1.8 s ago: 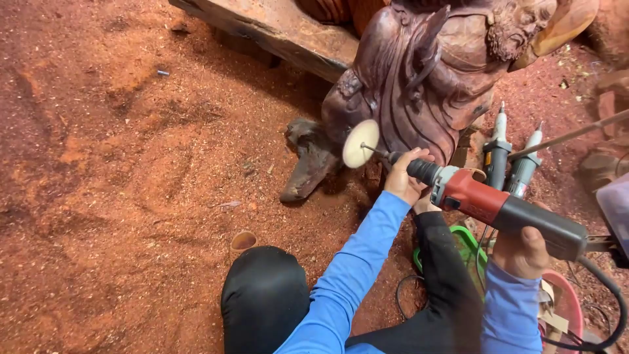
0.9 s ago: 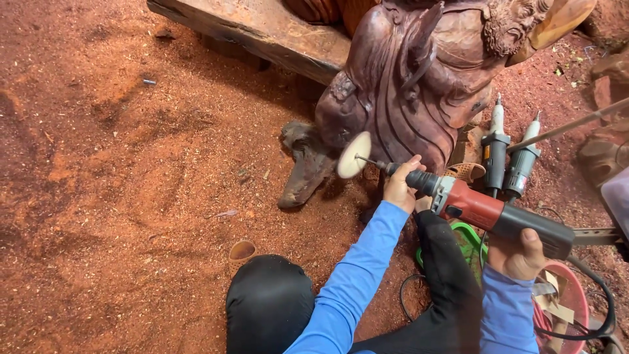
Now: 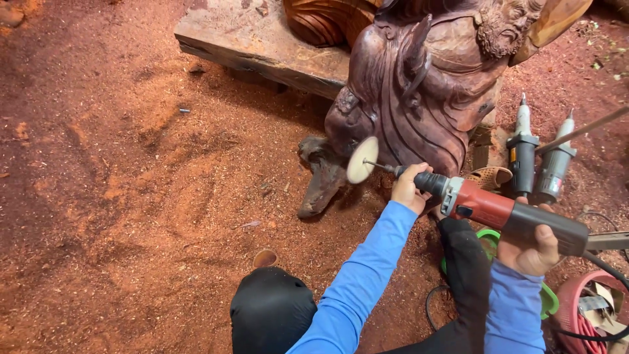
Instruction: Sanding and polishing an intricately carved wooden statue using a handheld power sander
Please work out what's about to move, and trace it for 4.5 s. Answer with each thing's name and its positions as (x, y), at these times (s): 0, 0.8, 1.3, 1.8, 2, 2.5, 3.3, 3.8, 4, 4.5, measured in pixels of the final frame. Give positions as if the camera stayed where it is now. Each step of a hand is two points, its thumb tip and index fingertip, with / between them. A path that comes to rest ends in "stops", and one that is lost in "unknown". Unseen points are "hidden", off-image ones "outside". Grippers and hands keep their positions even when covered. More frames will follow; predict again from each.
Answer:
red and black power sander with disc: (472, 201) (478, 198) (477, 198) (472, 200) (477, 198) (470, 202) (469, 206) (470, 214) (464, 212) (472, 246)
left hand: (419, 165)/(424, 165) (428, 155)/(431, 159) (427, 155)/(431, 159) (418, 165)/(424, 164) (423, 159)/(431, 165) (415, 170)/(423, 168) (416, 170)/(427, 166) (421, 176)/(436, 176) (418, 176)/(434, 174) (423, 205)/(441, 200)
right hand: (543, 230)/(547, 206) (549, 229)/(549, 208) (548, 228)/(548, 208) (542, 226)/(549, 204) (549, 230)/(557, 206) (538, 229)/(545, 205) (535, 243)/(554, 213) (535, 251)/(564, 224) (528, 253)/(557, 224) (546, 315)/(563, 267)

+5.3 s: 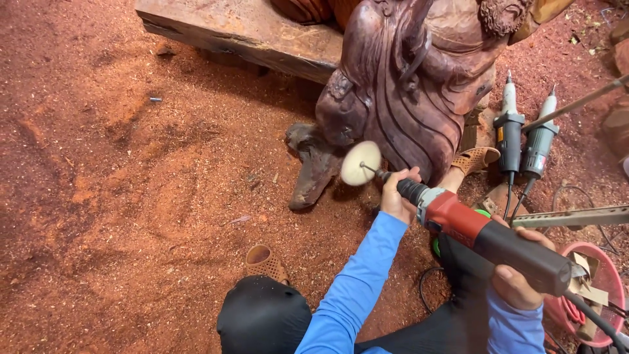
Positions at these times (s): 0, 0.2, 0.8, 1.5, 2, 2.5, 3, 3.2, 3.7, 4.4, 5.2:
red and black power sander with disc: (449, 214) (455, 216) (463, 228) (469, 238) (459, 237) (486, 262) (482, 255) (472, 256) (468, 257) stops
left hand: (402, 173)/(414, 168) (409, 171)/(418, 168) (417, 182)/(428, 176) (426, 193)/(448, 196) (419, 191)/(441, 196) (436, 215)/(449, 209) (439, 207)/(461, 220) (434, 209)/(459, 205) (431, 207)/(455, 218) (427, 210)/(446, 218) (430, 206)/(448, 214)
right hand: (503, 273)/(529, 234) (510, 277)/(536, 240) (520, 294)/(545, 254) (521, 315)/(550, 272) (504, 318)/(535, 279) (555, 335)/(571, 291) (524, 338)/(562, 299) (510, 335)/(545, 303) (496, 336)/(530, 304) (506, 331)/(536, 294) (509, 330)/(541, 298)

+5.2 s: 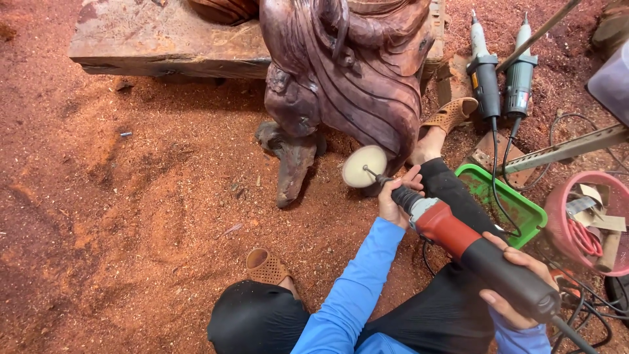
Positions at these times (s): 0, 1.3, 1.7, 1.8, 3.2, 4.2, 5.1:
red and black power sander with disc: (438, 222) (432, 221) (435, 223) (436, 225) (428, 217) (433, 198) (437, 187)
left hand: (399, 181)/(418, 186) (392, 178)/(417, 183) (397, 179)/(424, 185) (400, 180)/(427, 188) (388, 176)/(410, 163) (386, 159)/(401, 165) (389, 149)/(399, 154)
right hand: (484, 296)/(511, 259) (473, 294)/(497, 254) (474, 299)/(496, 261) (472, 303)/(497, 264) (474, 292)/(498, 251) (490, 262)/(515, 219) (492, 233)/(500, 194)

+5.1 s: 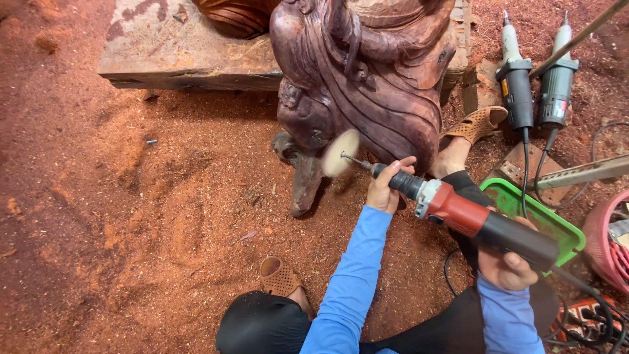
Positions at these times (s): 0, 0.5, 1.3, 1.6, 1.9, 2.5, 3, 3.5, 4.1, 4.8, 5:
red and black power sander with disc: (448, 206) (364, 237) (411, 312) (420, 265) (422, 208) (407, 162) (402, 205) (387, 237) (390, 248) (366, 250) (363, 263)
left hand: (396, 165)/(408, 169) (303, 201)/(311, 189) (357, 248)/(352, 241) (388, 206)/(390, 205) (363, 158)/(373, 147) (333, 139)/(344, 135) (351, 163)/(356, 149) (364, 180)/(365, 164) (377, 192)/(377, 170) (375, 190)/(370, 170) (378, 205)/(374, 183)
right hand: (510, 260)/(520, 216) (416, 305)/(406, 292) outside/(453, 306) (449, 331)/(447, 270) (478, 267)/(451, 215) (507, 209)/(447, 153) (465, 266)/(429, 207) (406, 295)/(405, 246) (401, 307)/(407, 259) (360, 312)/(381, 259) (354, 321)/(378, 272)

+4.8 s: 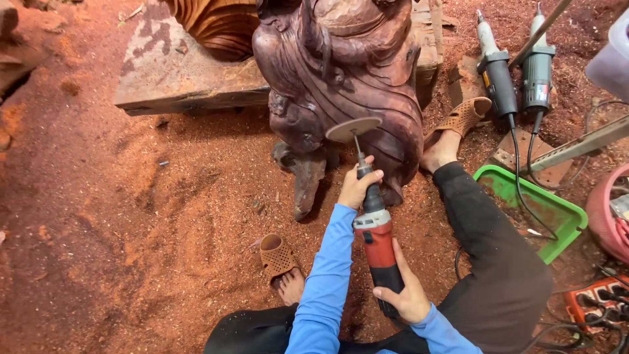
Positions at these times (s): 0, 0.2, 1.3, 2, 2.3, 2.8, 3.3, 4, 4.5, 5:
red and black power sander with disc: (376, 234) (376, 247) (373, 249) (376, 258) (375, 257) (378, 261) (385, 258) (372, 248) (373, 251) (361, 241)
left hand: (378, 174)/(373, 159) (383, 190)/(378, 171) (391, 196)/(389, 176) (397, 207)/(394, 186) (393, 206)/(392, 185) (397, 210)/(395, 189) (412, 211)/(403, 192) (392, 197)/(392, 178) (393, 200)/(397, 184) (375, 190)/(378, 167)
right hand: (377, 294)/(393, 242) (372, 304)/(391, 255) (361, 304)/(386, 257) (361, 313)/(388, 265) (362, 313)/(386, 263) (364, 315)/(391, 268) (367, 312)/(397, 266) (359, 300)/(386, 253) (359, 300)/(388, 254) (350, 289)/(375, 244)

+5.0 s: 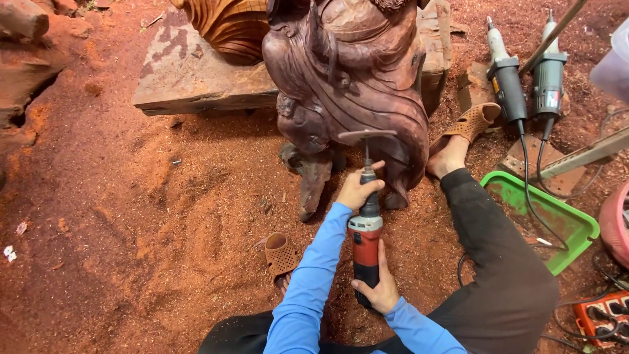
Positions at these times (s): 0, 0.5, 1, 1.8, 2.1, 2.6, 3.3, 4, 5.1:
red and black power sander with disc: (367, 236) (368, 237) (367, 243) (316, 213) (315, 212) (309, 209) (310, 209) (329, 216) (346, 215)
left hand: (381, 186)/(384, 164) (379, 188)/(383, 168) (381, 194)/(384, 172) (341, 170)/(338, 155) (341, 167)/(338, 151) (343, 167)/(341, 149) (342, 171)/(344, 149) (352, 169)/(356, 152) (364, 165)/(370, 153)
right hand: (355, 283)/(381, 240) (360, 288)/(383, 243) (357, 290)/(383, 247) (290, 258)/(328, 221) (290, 257)/(329, 220) (273, 250)/(324, 213) (277, 249)/(324, 210) (307, 260)/(341, 222) (329, 264)/(360, 221)

